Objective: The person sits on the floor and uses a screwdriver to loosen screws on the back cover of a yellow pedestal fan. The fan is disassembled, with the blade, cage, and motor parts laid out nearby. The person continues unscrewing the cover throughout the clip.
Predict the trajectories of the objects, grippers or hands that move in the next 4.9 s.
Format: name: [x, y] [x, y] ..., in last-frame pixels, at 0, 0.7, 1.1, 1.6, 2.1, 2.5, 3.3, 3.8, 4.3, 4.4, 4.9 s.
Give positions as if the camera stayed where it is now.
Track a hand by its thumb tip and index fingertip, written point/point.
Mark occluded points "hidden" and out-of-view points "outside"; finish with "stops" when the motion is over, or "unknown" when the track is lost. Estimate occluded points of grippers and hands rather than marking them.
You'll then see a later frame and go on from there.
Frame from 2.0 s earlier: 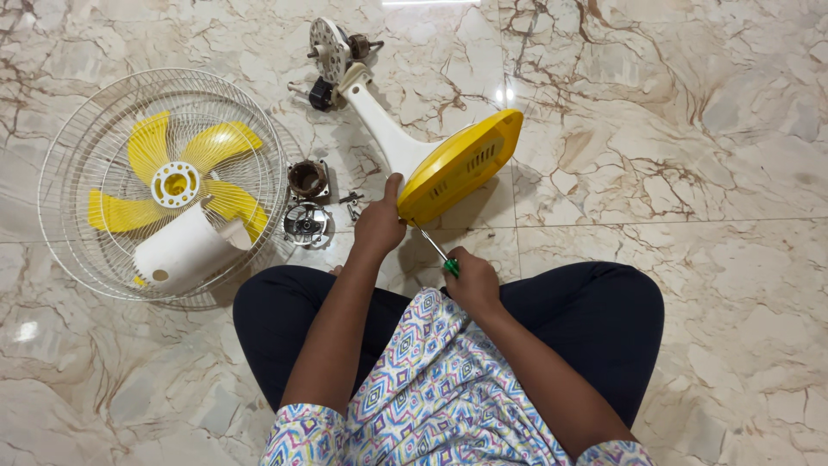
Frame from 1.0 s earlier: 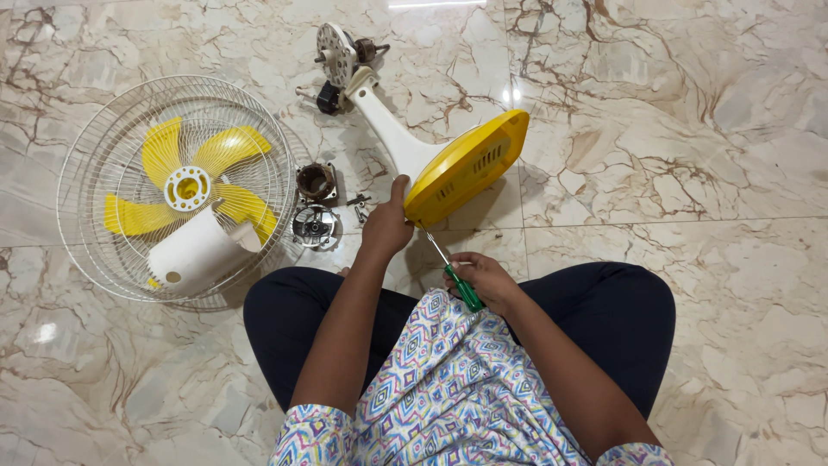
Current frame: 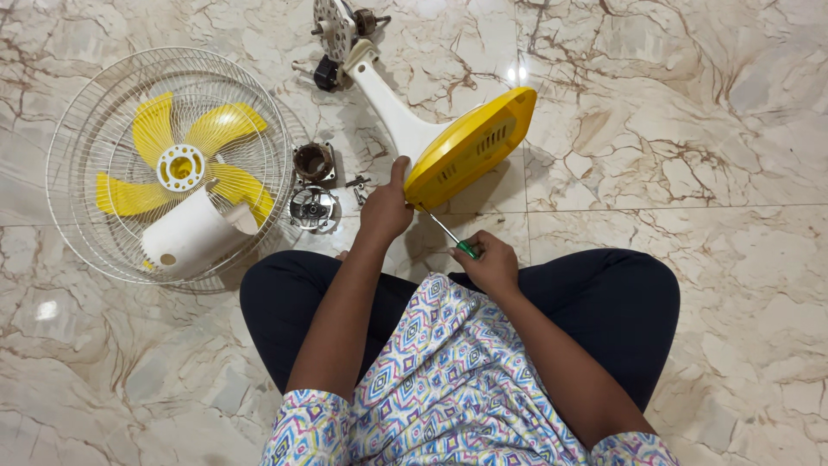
right hand: [453, 252]/[467, 251] [451, 252]/[451, 261] [449, 253]/[453, 257] [450, 252]/[454, 257] [450, 251]/[454, 257] [450, 247]/[454, 257] [457, 248]/[467, 239] [452, 247]/[456, 248] [450, 249]/[463, 239] [451, 247]/[459, 243] [450, 249]/[455, 243]

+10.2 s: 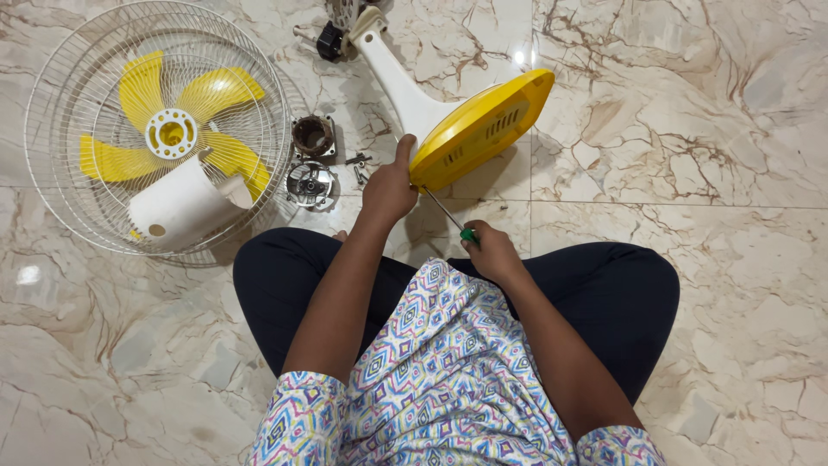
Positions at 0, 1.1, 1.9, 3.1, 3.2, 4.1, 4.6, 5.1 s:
green-handled screwdriver: [464, 232] [472, 226] [461, 231] [461, 234] [465, 230] [469, 228] [480, 217] [454, 209]
right hand: [463, 241]/[469, 226] [467, 236]/[481, 231] [460, 238]/[462, 225] [450, 244]/[461, 230] [457, 239]/[465, 226] [464, 236]/[468, 224] [466, 226]/[472, 221] [440, 196]/[440, 191]

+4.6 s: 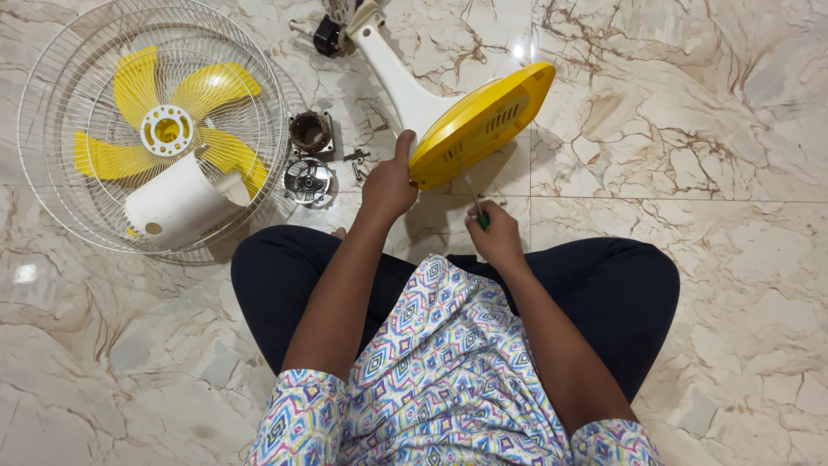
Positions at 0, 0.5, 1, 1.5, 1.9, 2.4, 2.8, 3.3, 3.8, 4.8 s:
green-handled screwdriver: [480, 211] [454, 203] [451, 201] [452, 201] [451, 199] [455, 199] [452, 199] [452, 198] [453, 198] [508, 194]
right hand: [466, 221]/[472, 215] [440, 191]/[439, 185] [437, 194]/[437, 190] [435, 187]/[437, 185] [435, 189]/[436, 186] [434, 191]/[440, 187] [436, 190]/[435, 186] [433, 192]/[437, 187] [433, 191]/[439, 187] [497, 196]/[501, 188]

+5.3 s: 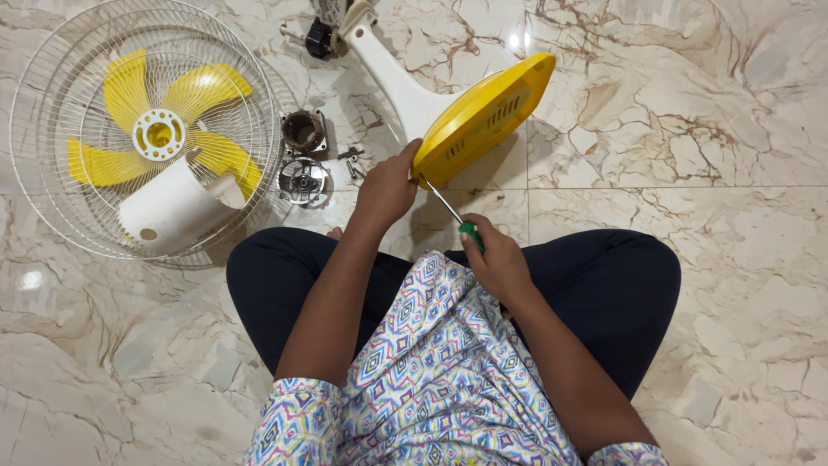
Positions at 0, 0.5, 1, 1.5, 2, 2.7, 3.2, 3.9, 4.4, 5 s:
right hand: [467, 233]/[468, 216] [465, 234]/[466, 218] [464, 234]/[466, 218] [465, 234]/[466, 217] [465, 234]/[466, 218] [465, 235]/[466, 218] [464, 235]/[465, 219] [461, 233]/[462, 219] [463, 232]/[458, 222] [464, 234]/[448, 227]

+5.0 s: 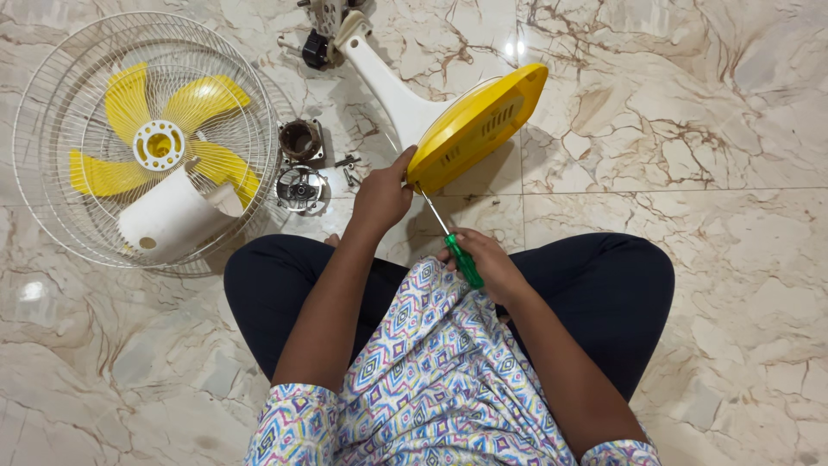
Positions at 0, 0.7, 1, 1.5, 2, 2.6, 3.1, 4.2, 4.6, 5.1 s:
green-handled screwdriver: [450, 239] [450, 233] [460, 223] [452, 237] [456, 229] [449, 235] [458, 228] stops
right hand: [460, 237]/[444, 230] [451, 242]/[447, 220] [463, 237]/[451, 222] [463, 233]/[441, 240] [456, 236]/[459, 222] [459, 230]/[448, 238] [453, 234]/[461, 224] [449, 233]/[449, 230] [443, 240]/[453, 228] [446, 241]/[456, 221]

